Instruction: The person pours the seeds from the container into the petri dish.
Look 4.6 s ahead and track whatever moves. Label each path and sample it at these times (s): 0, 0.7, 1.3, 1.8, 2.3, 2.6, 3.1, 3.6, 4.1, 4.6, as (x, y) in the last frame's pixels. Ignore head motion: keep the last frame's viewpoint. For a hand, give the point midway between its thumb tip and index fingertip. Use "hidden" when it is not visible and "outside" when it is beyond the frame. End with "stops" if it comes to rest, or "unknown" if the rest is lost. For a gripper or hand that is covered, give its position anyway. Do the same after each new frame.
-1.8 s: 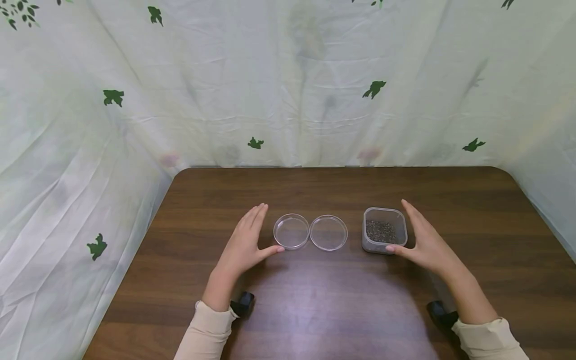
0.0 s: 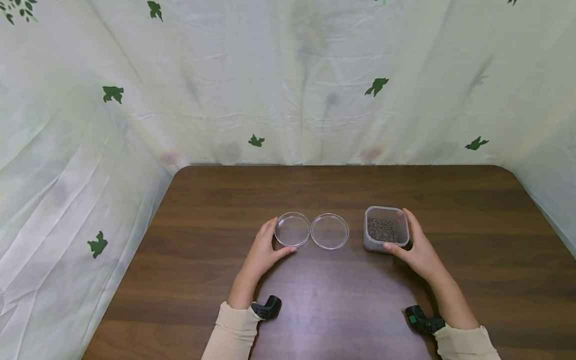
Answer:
square plastic seed container: (386, 228) (386, 228) (384, 219) (374, 213) (361, 207) (351, 203) (340, 201) (331, 201) (322, 203) (316, 205)
right hand: (386, 226) (387, 226) (385, 217) (374, 211) (359, 206) (350, 203) (336, 200) (325, 201) (315, 203) (308, 206)

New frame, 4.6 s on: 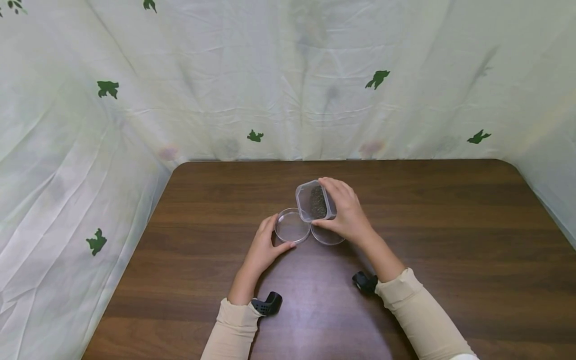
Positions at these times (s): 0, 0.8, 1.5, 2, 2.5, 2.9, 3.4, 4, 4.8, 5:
square plastic seed container: (316, 201) (308, 204) (305, 204) (305, 202) (304, 201) stops
right hand: (308, 202) (299, 206) (295, 208) stops

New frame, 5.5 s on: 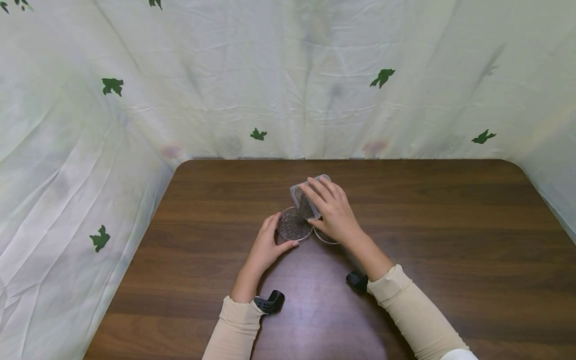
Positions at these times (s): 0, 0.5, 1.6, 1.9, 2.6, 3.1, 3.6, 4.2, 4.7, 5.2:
square plastic seed container: (310, 197) (311, 199) (315, 200) (317, 200) (330, 198) (341, 197) (357, 197) (379, 198) (390, 201) (396, 203)
right hand: (298, 205) (300, 204) (309, 200) (313, 199) (328, 198) (340, 196) (357, 196) (380, 198) (390, 200) (397, 201)

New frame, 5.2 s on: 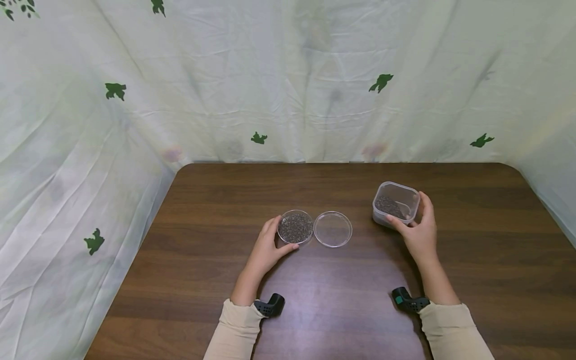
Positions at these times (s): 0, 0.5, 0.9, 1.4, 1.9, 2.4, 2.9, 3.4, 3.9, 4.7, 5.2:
right hand: (396, 204) (398, 204) (400, 205) (402, 206) (407, 202) (401, 200) (377, 207) (352, 218) (341, 226) (334, 232) (333, 231)

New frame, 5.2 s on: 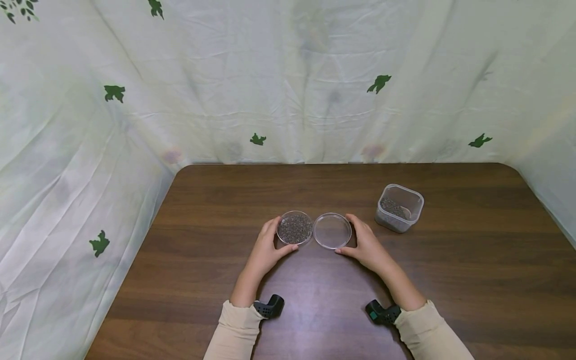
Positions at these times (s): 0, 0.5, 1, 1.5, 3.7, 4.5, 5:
clear petri dish lid: (332, 231) (332, 230) (330, 227) (328, 225) (316, 220) (313, 219) (310, 218)
right hand: (332, 232) (332, 230) (331, 227) (327, 224) (305, 218) (303, 217) (300, 220)

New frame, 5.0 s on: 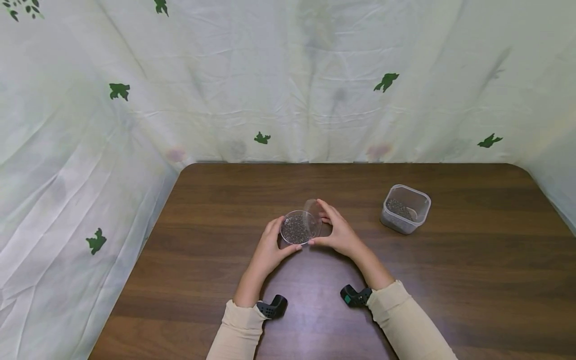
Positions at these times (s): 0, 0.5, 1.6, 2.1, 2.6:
clear petri dish lid: (314, 219) (308, 220) (299, 225) stops

